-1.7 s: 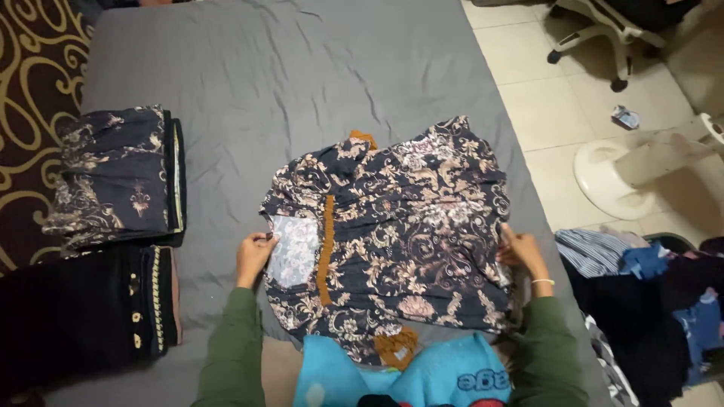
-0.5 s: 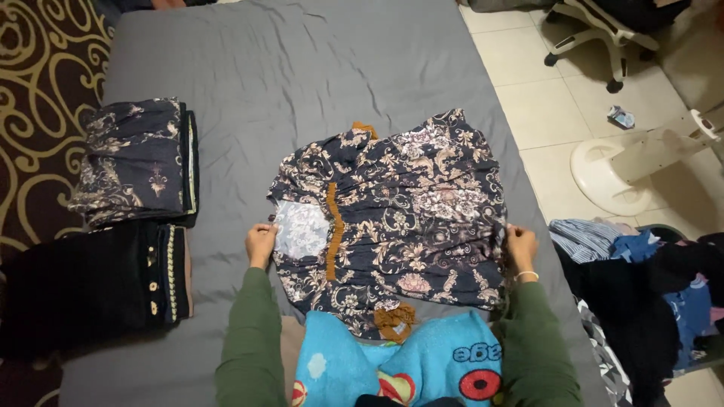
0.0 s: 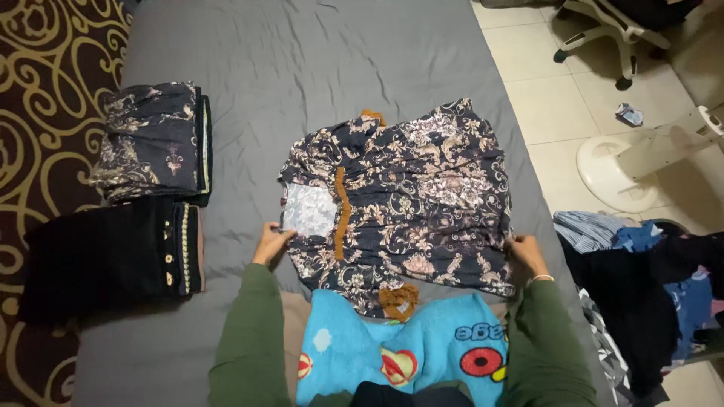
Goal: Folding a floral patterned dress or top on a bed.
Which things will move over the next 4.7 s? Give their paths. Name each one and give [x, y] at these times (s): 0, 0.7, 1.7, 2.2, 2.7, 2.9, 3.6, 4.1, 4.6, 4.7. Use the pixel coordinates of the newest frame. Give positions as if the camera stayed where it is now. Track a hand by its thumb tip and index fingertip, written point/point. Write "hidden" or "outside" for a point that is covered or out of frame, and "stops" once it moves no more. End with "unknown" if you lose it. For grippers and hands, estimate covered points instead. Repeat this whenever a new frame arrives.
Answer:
dark floral dress with mustard trim: [398, 208] [398, 196] [400, 192] [397, 189] [397, 188] [396, 187] [398, 179] stops
left hand: [296, 227]/[283, 220] [286, 236]/[271, 225] [294, 245]/[305, 233] [291, 238]/[296, 233] [292, 225]/[293, 219] [294, 222]/[296, 221] [298, 218]/[293, 219] [296, 212]/[288, 219] [297, 203]/[287, 191] [301, 190]/[294, 181]
right hand: [508, 233]/[506, 241] [511, 244]/[521, 241] [500, 263]/[493, 255] [504, 211]/[500, 213] [482, 193]/[494, 181] [444, 214]/[443, 210] [419, 141]/[411, 139] [476, 203]/[491, 194] [513, 167]/[512, 159] [517, 166]/[515, 160]

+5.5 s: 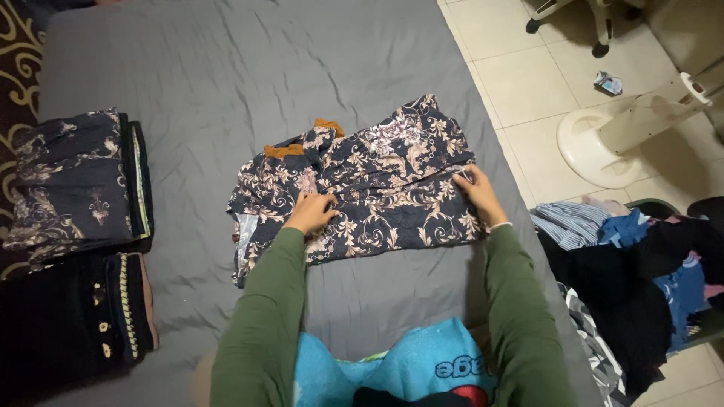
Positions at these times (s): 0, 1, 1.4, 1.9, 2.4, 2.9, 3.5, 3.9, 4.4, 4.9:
left hand: [338, 213]/[336, 203] [255, 248]/[252, 251] [258, 272]/[251, 271] [245, 269]/[244, 270] [251, 277]/[247, 273] [246, 278]/[239, 279] [246, 282]/[245, 278] [252, 277]/[247, 275] [246, 278]/[241, 272] [348, 259]/[351, 235]
right hand: [454, 176]/[456, 172] [460, 191]/[467, 186] [477, 225]/[480, 226] [479, 214]/[476, 214] [466, 221]/[467, 221] [452, 205]/[465, 195] [302, 178]/[311, 159] [353, 164]/[355, 156] [365, 173]/[366, 163] [365, 245]/[359, 225]

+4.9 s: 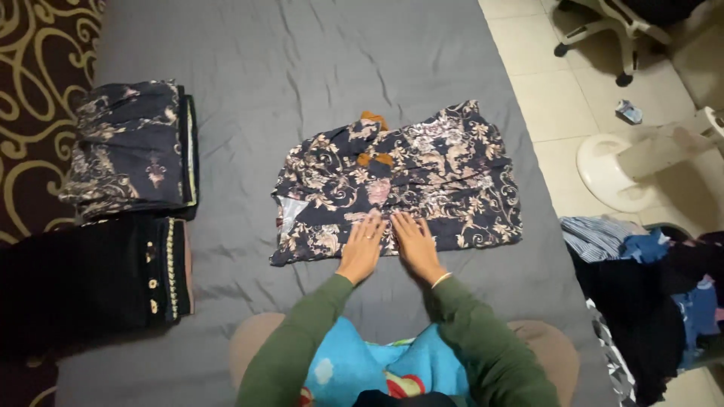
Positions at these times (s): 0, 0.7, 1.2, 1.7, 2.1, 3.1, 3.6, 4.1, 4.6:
left hand: [380, 247]/[384, 224] [296, 254]/[298, 231] [364, 252]/[360, 225] [292, 245]/[285, 223] [291, 246]/[285, 223] [294, 248]/[288, 223] [293, 246]/[291, 234] [288, 244]/[282, 238] [270, 247]/[263, 237]
right hand: [397, 235]/[394, 215] [490, 209]/[498, 194] [422, 225]/[425, 202] [448, 179]/[452, 173] [361, 161]/[369, 159] [339, 170]/[342, 144] [391, 191]/[377, 186] [404, 211]/[414, 197] [415, 213]/[420, 200]

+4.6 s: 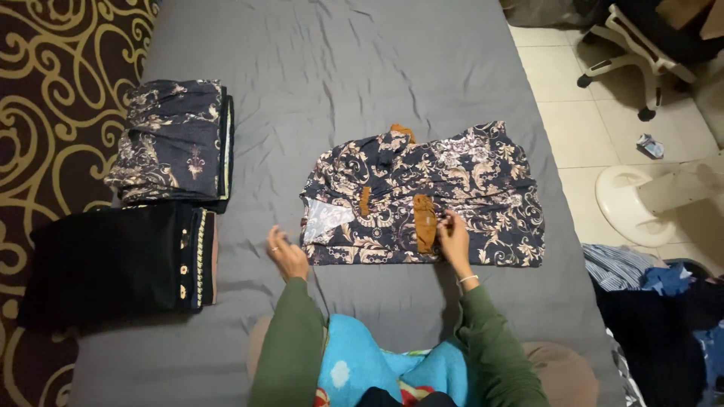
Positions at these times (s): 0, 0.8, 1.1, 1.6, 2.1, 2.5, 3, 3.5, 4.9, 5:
left hand: [296, 244]/[290, 233] [367, 236]/[368, 215] [329, 233]/[323, 212] [301, 208]/[292, 196] [386, 203]/[381, 181] [335, 185]/[326, 163] [330, 173]/[318, 153] [325, 167]/[309, 149] [323, 190]/[317, 190] [324, 201]/[317, 198]
right hand: [440, 223]/[446, 211] [466, 223]/[468, 202] [510, 226]/[529, 208] [526, 197]/[537, 190] [413, 186]/[411, 168] [466, 169]/[470, 148] [476, 154]/[487, 136] [495, 143]/[508, 124] [526, 172]/[520, 162] [531, 181]/[528, 178]

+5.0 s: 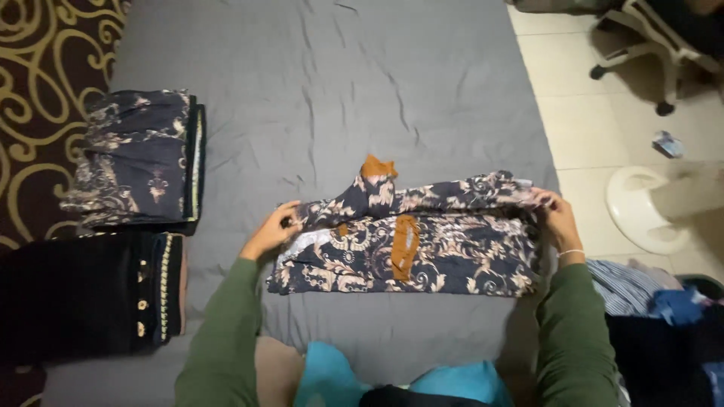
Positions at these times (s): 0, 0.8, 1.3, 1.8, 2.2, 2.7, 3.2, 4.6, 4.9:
dark floral dress with mustard trim: [405, 237] [409, 243] [402, 247] [406, 247] [405, 246] [404, 244] [398, 245] [413, 250] [417, 248]
left hand: [303, 228]/[295, 224] [296, 218]/[298, 212] [294, 228]/[298, 220] [292, 236]/[300, 226] [294, 235]/[300, 228] [295, 233]/[301, 227] [291, 235]/[299, 226] [264, 236]/[266, 227] [303, 227]/[303, 220]
right hand: [536, 202]/[533, 199] [538, 215]/[525, 199] [526, 278]/[513, 263] [527, 236]/[529, 226] [533, 236]/[535, 232] [516, 213]/[528, 206] [525, 199]/[525, 195] [499, 220]/[503, 215] [409, 196]/[417, 192]

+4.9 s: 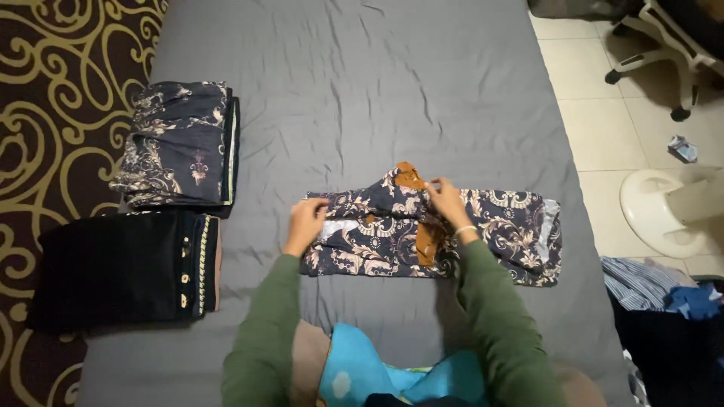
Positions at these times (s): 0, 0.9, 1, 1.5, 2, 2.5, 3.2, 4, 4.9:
left hand: [326, 208]/[326, 201] [373, 220]/[369, 213] [402, 234]/[399, 220] [394, 249]/[396, 241] [405, 247]/[402, 237] [401, 220]/[403, 212] [406, 212]/[400, 187] [342, 196]/[325, 176] [372, 268]/[377, 262]
right hand: [426, 183]/[433, 180] [427, 253]/[422, 251] [422, 250]/[423, 240] [424, 249]/[424, 238] [442, 228]/[443, 220] [454, 233]/[452, 225] [430, 200]/[440, 179] [507, 199]/[525, 184] [427, 260]/[413, 246]

